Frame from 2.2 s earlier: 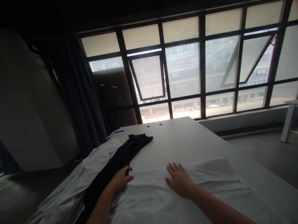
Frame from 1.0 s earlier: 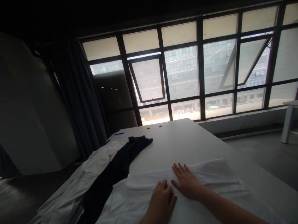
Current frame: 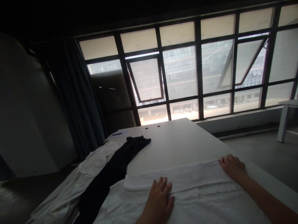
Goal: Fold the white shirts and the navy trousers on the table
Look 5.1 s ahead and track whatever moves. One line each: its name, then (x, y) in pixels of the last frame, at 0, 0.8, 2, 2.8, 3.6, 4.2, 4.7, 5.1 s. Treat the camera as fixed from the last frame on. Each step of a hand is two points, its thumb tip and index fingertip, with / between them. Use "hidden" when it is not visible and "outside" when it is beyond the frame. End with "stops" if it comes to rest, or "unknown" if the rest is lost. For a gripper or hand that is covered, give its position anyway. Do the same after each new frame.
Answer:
white shirt: (177, 198) (176, 198) (177, 199) (177, 199) (177, 197) (175, 196) (178, 183) (176, 184)
right hand: (220, 160)/(224, 163) (196, 178)/(196, 165) (196, 175)/(196, 163) (206, 169)/(208, 159) (201, 175)/(200, 162) (202, 189)/(198, 174) (196, 168)/(195, 158) (197, 172)/(195, 161)

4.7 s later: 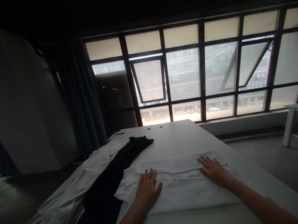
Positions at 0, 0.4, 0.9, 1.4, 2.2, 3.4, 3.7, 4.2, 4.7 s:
left hand: (160, 184)/(155, 171) (152, 183)/(146, 171) (147, 178)/(141, 169) (176, 212)/(175, 184) unknown
right hand: (200, 170)/(198, 159) (201, 174)/(199, 162) (198, 171)/(196, 163) (184, 190)/(177, 174) (194, 179)/(193, 165) (202, 178)/(199, 167) unknown

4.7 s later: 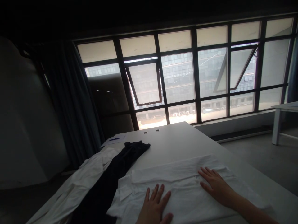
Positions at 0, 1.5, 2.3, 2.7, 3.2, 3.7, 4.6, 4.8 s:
white shirt: (177, 192) (185, 200) (184, 198) (182, 197) (183, 199) (183, 198) stops
left hand: (172, 219)/(171, 192) (176, 217)/(171, 189) (169, 213)/(164, 187) (169, 213)/(163, 186) (176, 207)/(168, 182) (155, 186)/(146, 174) (134, 181)/(135, 174) (169, 201)/(167, 184)
right hand: (201, 183)/(198, 172) (194, 208)/(184, 186) (187, 182)/(184, 169) (197, 170)/(196, 160) (215, 164)/(215, 157) (216, 164)/(215, 157) (188, 193)/(182, 178) (188, 184)/(185, 174)

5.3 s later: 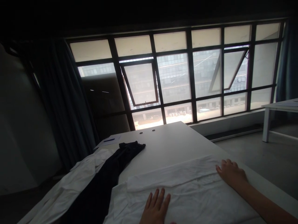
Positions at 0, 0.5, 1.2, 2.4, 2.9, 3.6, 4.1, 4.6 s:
white shirt: (177, 194) (179, 196) (179, 196) (179, 193) (179, 194) (159, 200) (157, 202) (155, 201)
right hand: (219, 166)/(224, 168) (222, 165)/(227, 172) (222, 165)/(227, 169) (221, 164)/(222, 167) (205, 156)/(201, 154) (166, 191)/(163, 190) (185, 173)/(184, 167) (182, 167)/(185, 175)

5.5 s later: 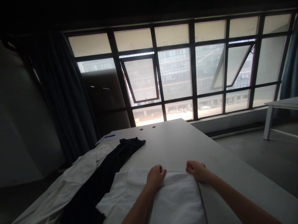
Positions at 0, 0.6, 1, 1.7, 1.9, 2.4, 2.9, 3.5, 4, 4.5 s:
white shirt: (154, 197) (153, 197) (154, 196) (159, 180) (158, 180) (158, 180) (160, 181) stops
left hand: (164, 170)/(163, 172) (164, 171)/(163, 172) (162, 169)/(160, 164) (155, 179)/(155, 169) (169, 197)/(169, 180) (169, 193)/(171, 193) (175, 194)/(173, 196) (166, 196)/(172, 198) (170, 207)/(176, 200) (177, 200)/(173, 202)
right hand: (187, 169)/(188, 171) (188, 169)/(186, 170) (175, 179)/(177, 179) (179, 159)/(177, 155) (186, 193)/(181, 173) (209, 192)/(194, 181) (213, 199)/(200, 191) (215, 203)/(205, 201) (217, 203)/(206, 201) (215, 198)/(207, 200)

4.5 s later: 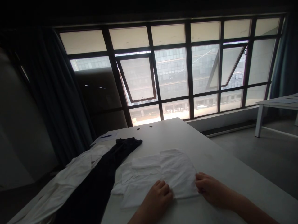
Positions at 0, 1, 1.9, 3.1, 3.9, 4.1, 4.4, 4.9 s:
white shirt: (157, 179) (156, 188) (158, 191) stops
left hand: (172, 197)/(169, 200) (180, 209)/(178, 200) (177, 182)/(176, 170) (165, 162)/(165, 160) (178, 175)/(169, 161) (175, 173)/(167, 160) (171, 170)/(171, 161) (172, 180)/(167, 165)
right hand: (209, 194)/(202, 196) (187, 207)/(183, 197) (186, 190)/(184, 173) (181, 172)/(182, 161) (183, 170)/(181, 160) (185, 169)/(182, 158) (176, 185)/(173, 170) (180, 182)/(175, 168)

